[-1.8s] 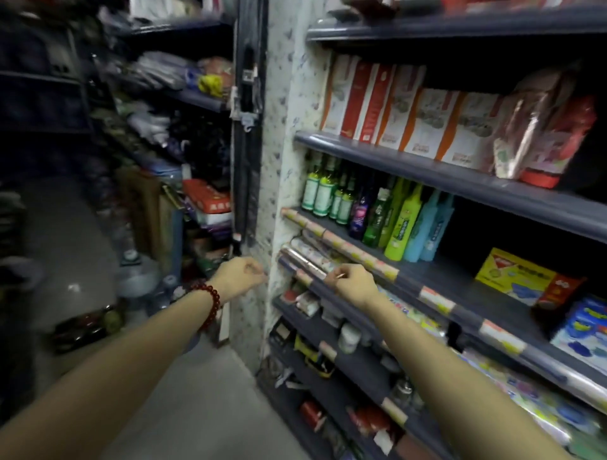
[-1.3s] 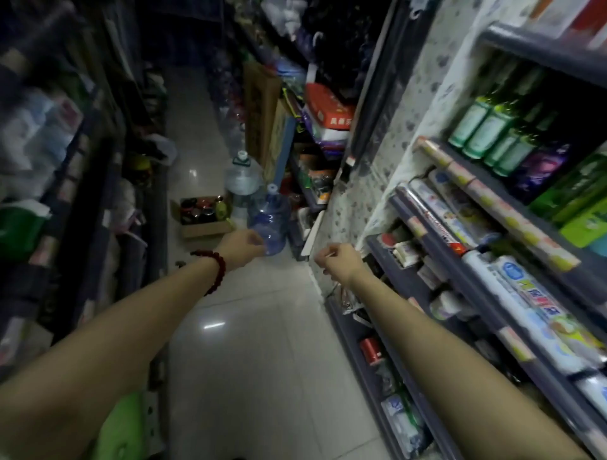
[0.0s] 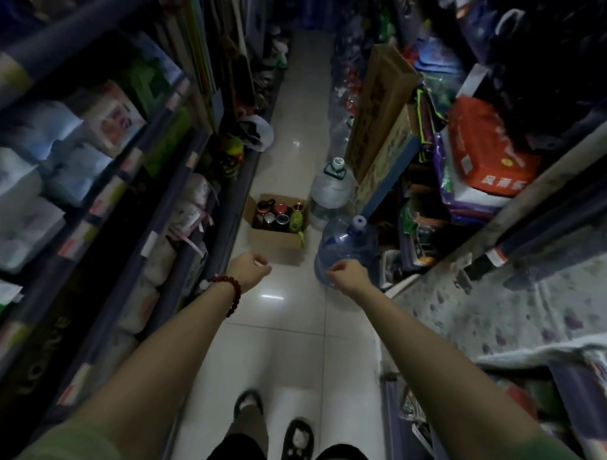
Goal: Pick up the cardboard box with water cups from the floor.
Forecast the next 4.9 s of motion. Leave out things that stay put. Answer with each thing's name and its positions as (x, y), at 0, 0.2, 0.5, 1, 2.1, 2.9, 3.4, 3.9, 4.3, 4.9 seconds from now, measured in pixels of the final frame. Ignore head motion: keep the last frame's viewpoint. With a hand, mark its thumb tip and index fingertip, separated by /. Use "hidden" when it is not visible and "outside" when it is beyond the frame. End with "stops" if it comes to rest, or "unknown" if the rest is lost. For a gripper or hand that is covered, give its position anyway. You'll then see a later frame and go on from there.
open cardboard box: (277, 224) (277, 224) (277, 224) (277, 224) (278, 223) (278, 227) (276, 205) (290, 174) (302, 162) (318, 168)
clear bottle with black and orange lid: (264, 207) (264, 207) (264, 207) (264, 207) (264, 207) (264, 205) (260, 175) (271, 136) (286, 117) (312, 120)
green sports bottle with strap: (296, 221) (296, 221) (296, 221) (296, 221) (296, 221) (296, 218) (298, 192) (316, 159) (333, 145) (339, 165)
clear glass tumbler with silver lid: (268, 218) (268, 218) (268, 218) (268, 218) (268, 218) (269, 215) (266, 187) (279, 149) (293, 132) (308, 136)
gold thermos: (298, 207) (298, 207) (298, 207) (298, 207) (298, 207) (296, 205) (299, 178) (319, 142) (337, 129) (353, 149)
left hand: (270, 266)/(265, 265) (263, 231)/(260, 231) (263, 184)/(261, 187) (266, 160)/(264, 160) (258, 201)/(251, 196) (253, 205)/(252, 206) (246, 174)/(246, 177) (256, 133)/(255, 137) (271, 110)/(269, 117) (300, 112)/(294, 117)
right hand: (330, 275)/(329, 284) (321, 236)/(319, 244) (315, 197)/(314, 204) (308, 165)/(309, 168) (303, 209)/(309, 211) (304, 207)/(302, 213) (309, 178)/(308, 189) (330, 144)/(331, 156) (349, 130)/(350, 146) (363, 150)/(359, 165)

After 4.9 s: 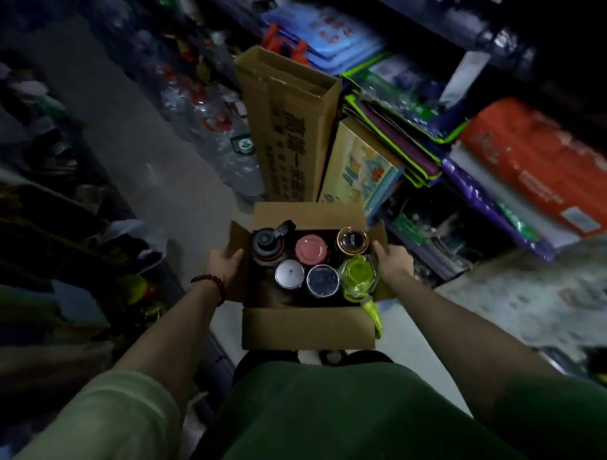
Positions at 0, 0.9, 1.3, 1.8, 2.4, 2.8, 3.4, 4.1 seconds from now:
open cardboard box: (309, 277) (420, 377) (494, 458) outside outside outside outside outside
clear bottle with black and orange lid: (268, 246) (425, 326) (528, 409) outside outside outside outside outside
green sports bottle with strap: (358, 277) (447, 436) outside outside outside outside outside outside
clear glass tumbler with silver lid: (289, 275) (407, 360) (484, 430) outside outside outside outside outside
gold thermos: (353, 241) (485, 413) outside outside outside outside outside outside
left hand: (242, 249)/(232, 254) (397, 300)/(382, 303) (497, 365)/(481, 358) outside outside outside outside outside
right hand: (375, 241)/(378, 256) (503, 442)/(480, 448) outside outside outside outside outside outside

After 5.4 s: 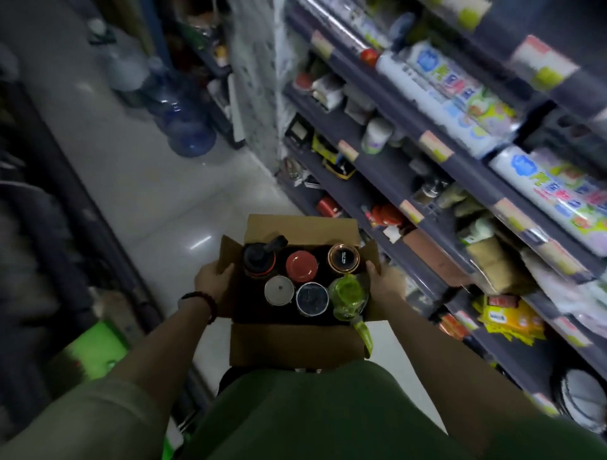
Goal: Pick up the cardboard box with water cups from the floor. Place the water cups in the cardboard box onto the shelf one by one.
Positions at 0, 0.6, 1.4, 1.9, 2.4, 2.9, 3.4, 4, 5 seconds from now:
open cardboard box: (299, 290) (247, 241) (229, 227) (226, 236) (225, 237) (221, 231) stops
clear bottle with black and orange lid: (260, 260) (194, 226) (188, 219) (197, 231) (198, 233) (198, 232) (197, 230) (196, 229) (160, 95)
green sports bottle with strap: (347, 296) (284, 218) (251, 204) (244, 220) (242, 220) (240, 219) (240, 216) (238, 213) (202, 78)
clear glass tumbler with silver lid: (279, 291) (227, 246) (214, 229) (215, 238) stops
gold thermos: (343, 259) (269, 196) (239, 191) (235, 207) stops
left hand: (231, 264)/(233, 270) (170, 244)/(173, 252) (175, 232)/(176, 237) (186, 241)/(186, 245) (183, 239)/(182, 242) (189, 218)/(178, 213) (204, 225)/(195, 223) (201, 222)/(194, 220) (150, 55)/(141, 53)
right hand: (368, 261)/(371, 276) (290, 184)/(296, 198) (252, 181)/(258, 190) (244, 201)/(250, 209) (242, 201)/(250, 208) (233, 199)/(235, 192) (231, 222)/(235, 208) (230, 218)/(234, 206) (183, 53)/(190, 34)

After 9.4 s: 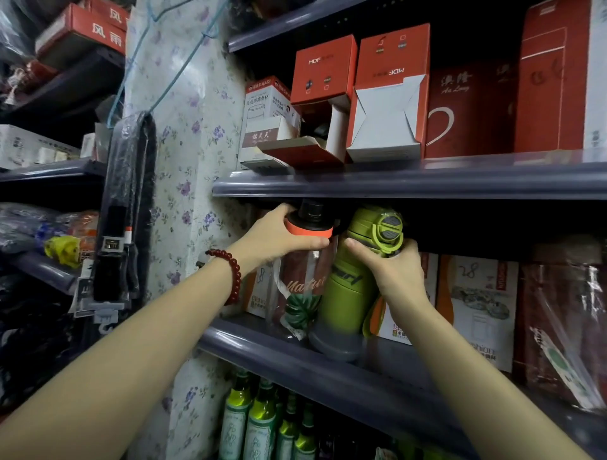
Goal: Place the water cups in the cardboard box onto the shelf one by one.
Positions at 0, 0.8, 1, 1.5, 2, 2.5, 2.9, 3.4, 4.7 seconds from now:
clear bottle with black and orange lid: (301, 275) (290, 269) (283, 270) (284, 272) (283, 275) (275, 280) stops
green sports bottle with strap: (354, 283) (343, 273) (336, 270) (332, 270) stops
left hand: (331, 244)/(310, 214) (304, 298)/(281, 251) (312, 290)/(269, 239) (300, 296)/(271, 237) (299, 318)/(263, 273) (247, 358)/(244, 331) outside/(85, 442) outside unknown
right hand: (345, 241)/(378, 233) (304, 295)/(355, 260) (308, 291)/(360, 258) (309, 296)/(361, 259) (307, 325)/(367, 280) (285, 368)/(300, 351) outside/(156, 445) outside unknown

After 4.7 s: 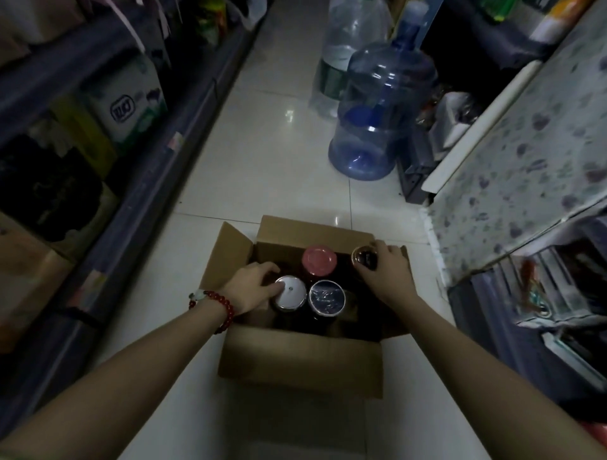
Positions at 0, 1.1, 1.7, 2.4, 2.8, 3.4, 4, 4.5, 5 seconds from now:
clear glass tumbler with silver lid: (289, 294) (289, 287) (290, 254) hidden hidden hidden hidden hidden hidden
gold thermos: (366, 259) (374, 263) (403, 240) hidden hidden hidden hidden hidden hidden
left hand: (284, 281)/(279, 268) (296, 291)/(285, 257) (303, 259)/(270, 230) unknown
right hand: (354, 263)/(370, 250) (345, 263)/(377, 235) (368, 247)/(398, 225) unknown

